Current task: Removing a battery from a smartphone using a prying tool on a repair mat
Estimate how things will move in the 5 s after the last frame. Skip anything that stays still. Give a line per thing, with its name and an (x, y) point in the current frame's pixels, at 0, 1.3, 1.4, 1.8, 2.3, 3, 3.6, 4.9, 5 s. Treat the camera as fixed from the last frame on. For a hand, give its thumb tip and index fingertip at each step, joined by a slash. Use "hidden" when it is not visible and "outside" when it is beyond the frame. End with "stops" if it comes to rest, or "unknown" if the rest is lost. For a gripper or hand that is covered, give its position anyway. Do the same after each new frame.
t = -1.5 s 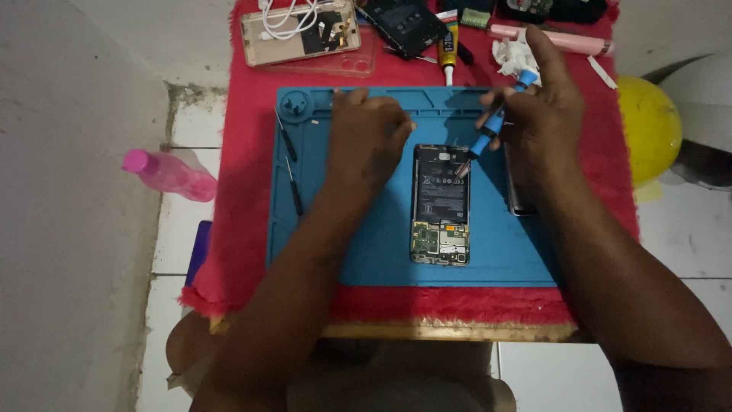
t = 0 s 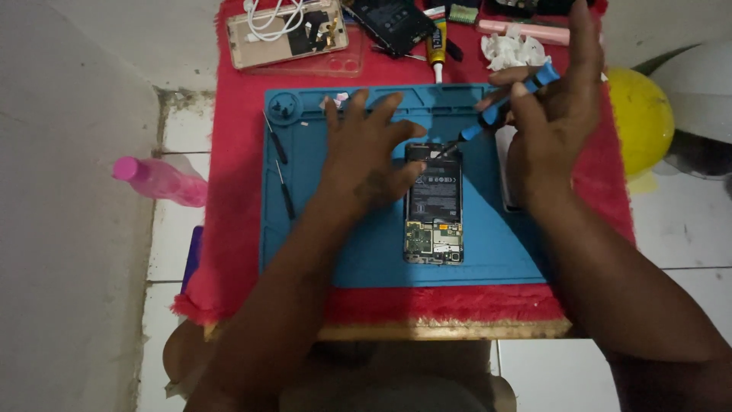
blue and black precision screwdriver: (494, 111) (483, 112) (484, 112) (485, 112) (483, 113) (480, 116) (477, 115) (505, 100) (504, 101)
left hand: (422, 166)/(423, 134) (425, 179)/(424, 143) (425, 177)/(423, 144) (424, 178)/(425, 145) (422, 177)/(424, 149) (425, 180)/(426, 149) (430, 181)/(426, 141) (427, 168)/(419, 150) (425, 169)/(419, 154)
right hand: (518, 78)/(582, 15) (506, 83)/(555, 22) (505, 83)/(555, 23) (505, 85)/(555, 23) (501, 89)/(551, 26) (496, 89)/(548, 31) (498, 82)/(541, 18) (531, 75)/(580, 7) (534, 72)/(581, 8)

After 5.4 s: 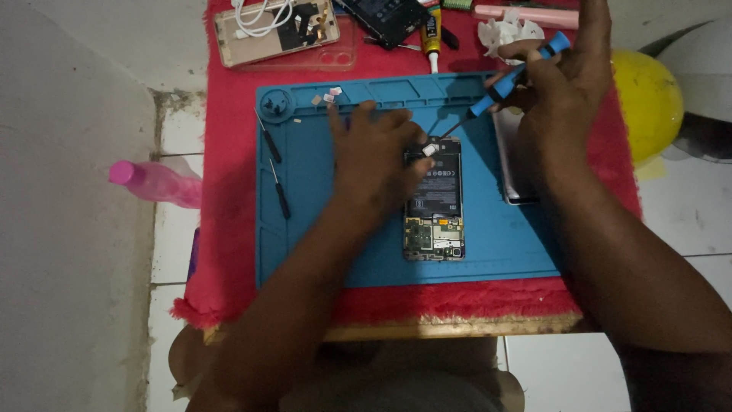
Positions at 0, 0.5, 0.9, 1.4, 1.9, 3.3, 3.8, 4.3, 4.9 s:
blue and black precision screwdriver: (504, 86) (507, 86) (505, 87) (505, 88) (506, 87) (497, 94) (498, 93) (498, 92) (487, 98)
left hand: (431, 164)/(425, 139) (419, 150)/(415, 143) (421, 155)/(420, 142) (425, 157)/(426, 141) (420, 141)/(417, 135) (372, 103)/(373, 112) (374, 107)/(376, 89) (373, 113)/(377, 112) (377, 113)/(382, 116)
right hand: (532, 54)/outside (534, 50)/outside (532, 52)/outside (531, 55)/outside (534, 55)/outside (524, 55)/outside (529, 58)/outside (525, 56)/outside (515, 64)/outside

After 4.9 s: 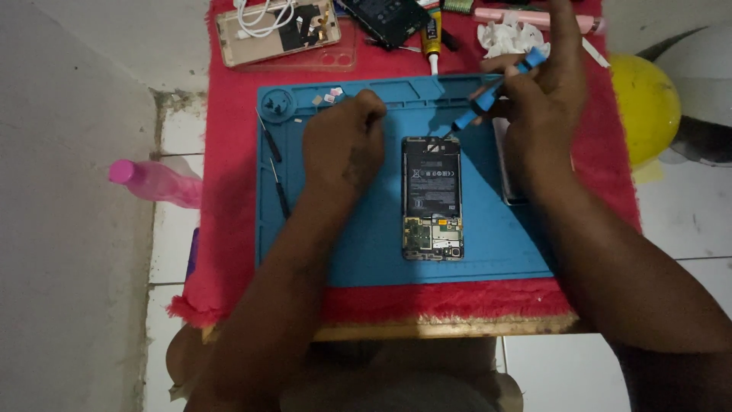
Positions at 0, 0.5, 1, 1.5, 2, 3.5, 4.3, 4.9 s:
left hand: (377, 114)/(382, 117) (374, 114)/(372, 108) (412, 144)/(402, 139) (410, 138)/(402, 135) (413, 148)/(408, 145) (418, 154)/(419, 157) (421, 151)/(420, 154) (419, 153)/(418, 147)
right hand: (514, 67)/outside (506, 72)/(548, 0) (513, 69)/(552, 1) (511, 67)/(553, 3) (510, 68)/(548, 5) (492, 67)/(537, 1) (491, 69)/(532, 9) (499, 62)/(537, 7)

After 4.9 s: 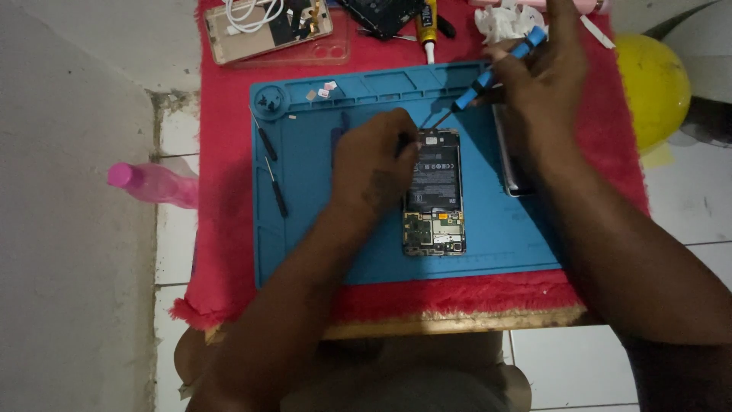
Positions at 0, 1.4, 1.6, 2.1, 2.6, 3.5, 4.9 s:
right hand: (497, 46)/outside (487, 57)/outside (485, 60)/outside (485, 61)/outside (485, 66)/outside (488, 61)/outside (489, 59)/outside

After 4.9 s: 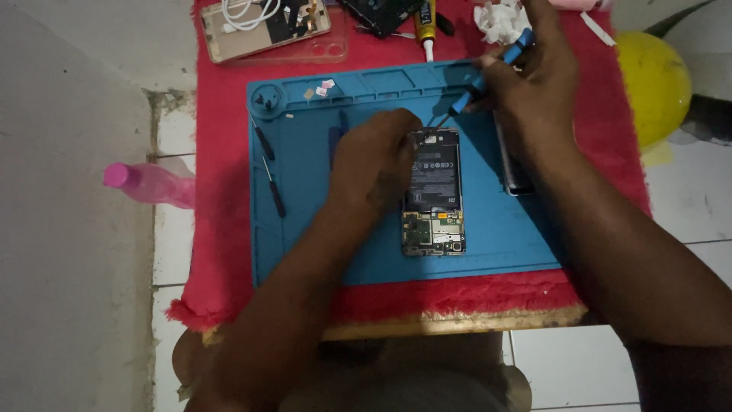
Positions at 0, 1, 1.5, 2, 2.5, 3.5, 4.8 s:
blue and black precision screwdriver: (479, 84) (479, 82) (484, 79) (488, 77) stops
left hand: (412, 137)/(418, 135) (415, 138)/(417, 135) (382, 131)/(390, 138) (393, 133)/(395, 134) (387, 134)/(390, 134) (386, 119)/(384, 125) (381, 136)/(388, 98)
right hand: (489, 57)/outside (489, 57)/outside (495, 52)/outside (503, 51)/outside stops

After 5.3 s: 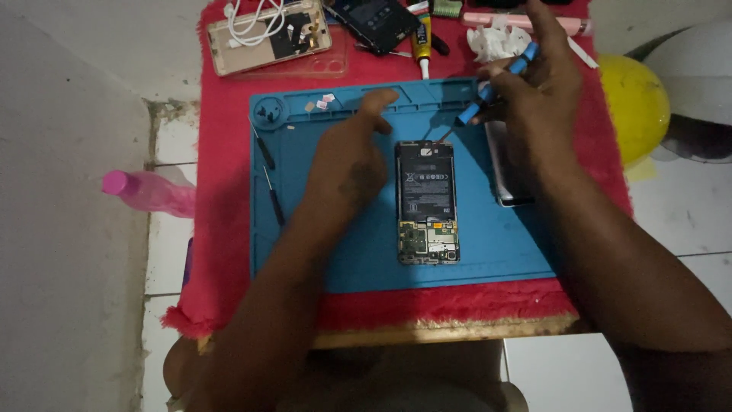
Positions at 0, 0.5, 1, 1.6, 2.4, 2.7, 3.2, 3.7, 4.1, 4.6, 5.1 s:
blue and black precision screwdriver: (486, 94) (488, 93) (489, 94) (487, 95) (451, 152) (432, 142) (431, 159) (454, 156) (464, 153) (463, 155) (454, 164)
tiny metallic phone component: hidden hidden hidden hidden (405, 141) (392, 139) (396, 143) (412, 124) (422, 120) (424, 133) (412, 137)
left hand: (379, 158)/(390, 90) (378, 145)/(384, 89) (379, 137)/(376, 77) (376, 131)/(374, 71) (405, 134)/(402, 81) (404, 134)/(353, 47) (405, 132)/(356, 50) (395, 150)/(356, 44) (398, 139)/(349, 52) (415, 118)/(412, 130) (407, 129)/(404, 130)
right hand: (498, 72)/(533, 0) (497, 70)/outside (504, 73)/outside (503, 72)/(534, 4) (447, 101)/(427, 80) (403, 138)/(396, 104) (403, 148)/(396, 140) (415, 136)/(411, 121) (425, 130)/(422, 119) (422, 138)/(419, 119) (414, 146)/(410, 133)

